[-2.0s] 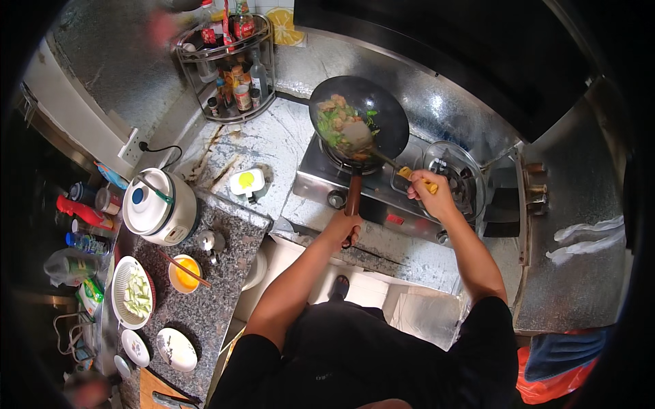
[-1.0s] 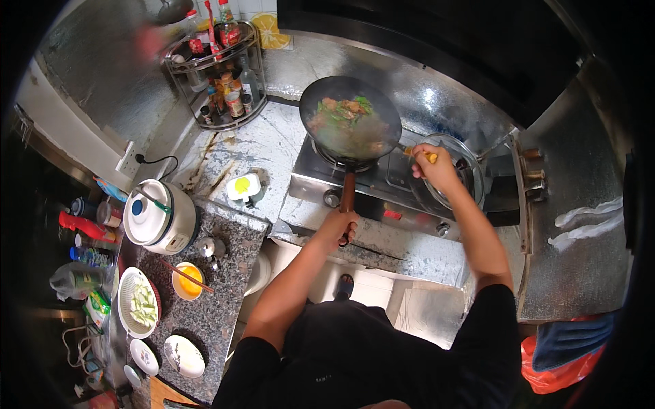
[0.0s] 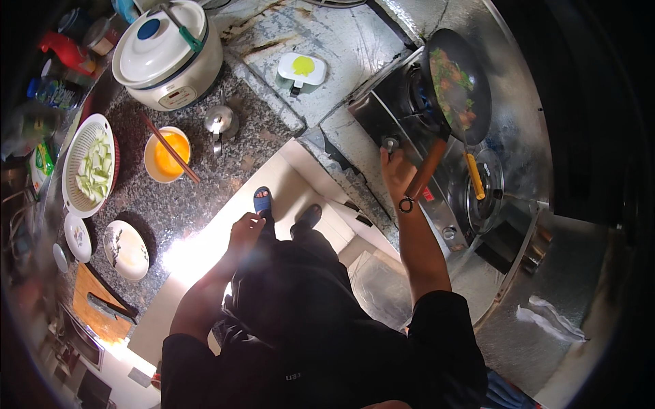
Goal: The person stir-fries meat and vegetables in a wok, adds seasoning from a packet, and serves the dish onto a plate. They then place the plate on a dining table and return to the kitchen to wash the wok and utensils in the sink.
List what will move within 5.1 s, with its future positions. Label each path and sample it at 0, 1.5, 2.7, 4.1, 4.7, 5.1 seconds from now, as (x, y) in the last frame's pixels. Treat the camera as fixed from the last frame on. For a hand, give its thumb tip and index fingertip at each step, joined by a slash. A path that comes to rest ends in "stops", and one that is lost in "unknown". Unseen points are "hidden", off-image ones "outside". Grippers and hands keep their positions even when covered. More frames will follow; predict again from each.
white plate with dark branch pattern: (126, 251) (126, 251) (126, 248) (77, 351) (71, 342) (71, 341)
left hand: (262, 221)/(257, 219) (237, 237)/(233, 237) (222, 380)/(223, 378) (92, 344)/(89, 340) (86, 333)/(83, 327) (86, 332)/(83, 325)
right hand: (387, 149)/(398, 153) (357, 195)/(367, 197) (164, 217)/(169, 222) (60, 331)/(52, 317) stops

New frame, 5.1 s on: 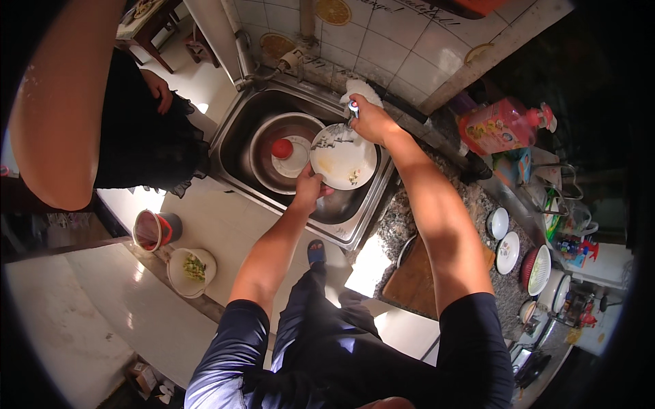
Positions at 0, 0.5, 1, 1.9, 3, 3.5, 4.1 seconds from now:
metal spatula with yellow handle: (524, 389) (524, 389) (524, 389) (524, 389) (524, 389) (531, 391) (539, 387)
white plate with dark branch pattern: (343, 157) (342, 157) (341, 168) (484, 300) (500, 295) (518, 322) (518, 322)
left hand: (323, 178)/(318, 161) (321, 178)/(316, 159) (320, 188)/(317, 170) (457, 297)/(463, 286) (483, 291)/(482, 283) (518, 382)/(515, 375) (511, 386)/(510, 383)
right hand: (356, 120)/(353, 98) (354, 120)/(350, 97) (377, 170)/(387, 152) (386, 390)/(385, 388) (479, 404)/(481, 403) (529, 391)/(527, 390) (541, 389)/(538, 389)

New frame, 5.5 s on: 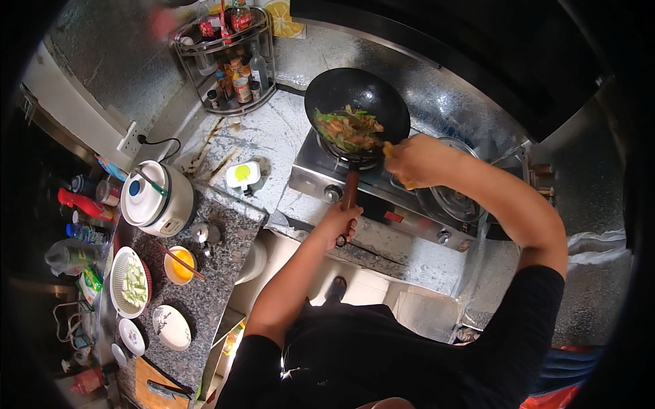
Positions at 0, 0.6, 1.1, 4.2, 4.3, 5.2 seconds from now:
metal spatula with yellow handle: (383, 146) (413, 124) (382, 137) hidden hidden (383, 160)
left hand: (361, 210)/(356, 211) (363, 209)/(358, 212) (360, 209)/(356, 211) (444, 394)/(443, 391) (444, 397)/(443, 394) (451, 346)/(466, 345)
right hand: (407, 173)/(401, 165) (433, 101)/(427, 108) (404, 163)/(406, 159) (440, 403)/(438, 397) (439, 406)/(439, 399) (452, 407)/(467, 399)

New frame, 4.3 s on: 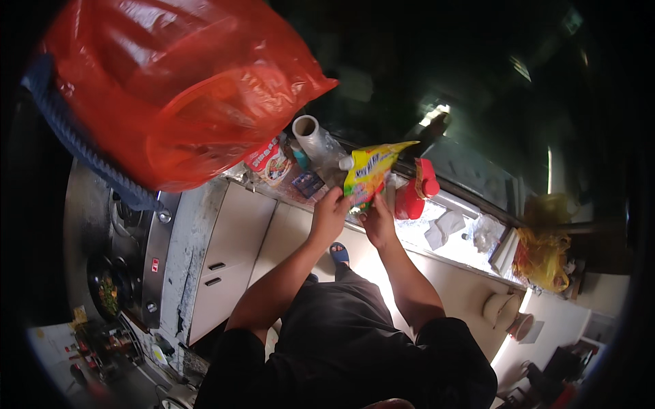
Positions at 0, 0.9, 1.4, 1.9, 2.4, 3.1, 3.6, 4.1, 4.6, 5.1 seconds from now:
yellow and green seasoning packet: (369, 173) (260, 242) (240, 251) (229, 258) (211, 248) (170, 260) (105, 276) (67, 289) (71, 306) (72, 303)
left hand: (349, 198)/(347, 197) (206, 250)/(212, 223) (197, 264)/(199, 239) (195, 278)/(191, 256) (189, 282)/(181, 262) (159, 303)/(151, 281) (114, 301)/(106, 285) (88, 292)/(89, 293) (95, 302)/(88, 289) (94, 299)/(88, 288)
right hand: (379, 194)/(369, 191) (302, 242)/(299, 208) (283, 247)/(276, 215) (266, 246)/(258, 216) (252, 239)/(243, 204) (201, 244)/(195, 221) (123, 263)/(123, 242) (78, 269)/(78, 258) (82, 284)/(80, 272) (83, 282)/(80, 270)

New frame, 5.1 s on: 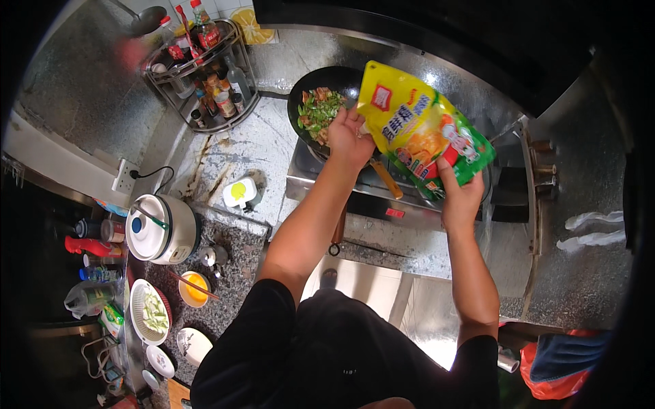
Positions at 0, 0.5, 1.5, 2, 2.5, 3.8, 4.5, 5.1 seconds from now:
metal spatula with yellow handle: (377, 166) (377, 166) (377, 166) (377, 166) (377, 166) (377, 166) (407, 147) (403, 131)
white plate with dark branch pattern: (193, 346) (193, 346) (193, 346) (193, 346) (193, 346) (186, 341) (251, 155) (282, 89)
yellow and green seasoning packet: (422, 128) (422, 129) (479, 358) (479, 383) (476, 383) hidden hidden hidden
left hand: (344, 107)/(365, 100) (345, 105)/(366, 95) (461, 355)/(457, 351) (467, 373)/(470, 363) (362, 347)/(361, 343) (192, 368)/(188, 359) (230, 188)/(233, 181) (256, 100)/(254, 99)
right hand: (444, 161)/(453, 150) (444, 158)/(445, 150) (454, 363)/(452, 346) (415, 401)/(411, 393) (406, 370)/(404, 366) (378, 204)/(398, 181) (426, 153)/(419, 148) (432, 155)/(423, 147)

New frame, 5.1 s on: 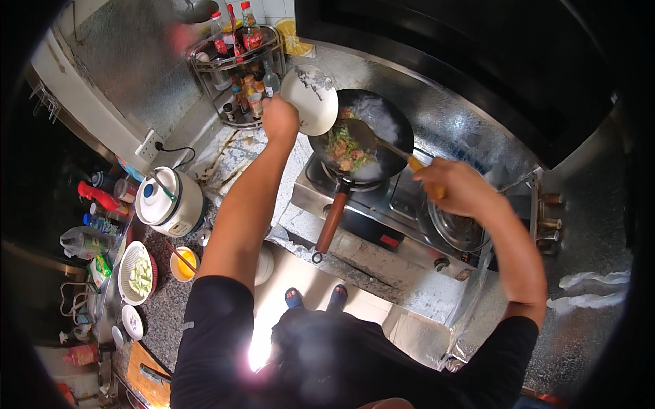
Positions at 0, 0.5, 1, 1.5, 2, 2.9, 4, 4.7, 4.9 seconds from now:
metal spatula with yellow handle: (401, 154) (394, 144) (365, 151) (387, 144) (349, 146) (388, 142) (399, 175) (400, 189) (400, 189)
white plate with dark branch pattern: (309, 100) (252, 171) (173, 282) (173, 316) (180, 329) (176, 313) stops
left hand: (281, 105)/(280, 103) (229, 195)/(236, 189) (170, 307)/(170, 299) (181, 337)/(178, 334) (201, 344)/(196, 346) (185, 334)/(182, 334) (354, 227)/(354, 230) (346, 231)/(344, 236) (348, 232)/(347, 236)
right hand: (428, 183)/(421, 174) (425, 139)/(416, 140) (398, 172)/(395, 168) (424, 126)/(417, 131) (382, 161)/(382, 157) (408, 132)/(404, 136) (428, 169)/(420, 172) (400, 199)/(402, 194) (435, 166)/(436, 158)

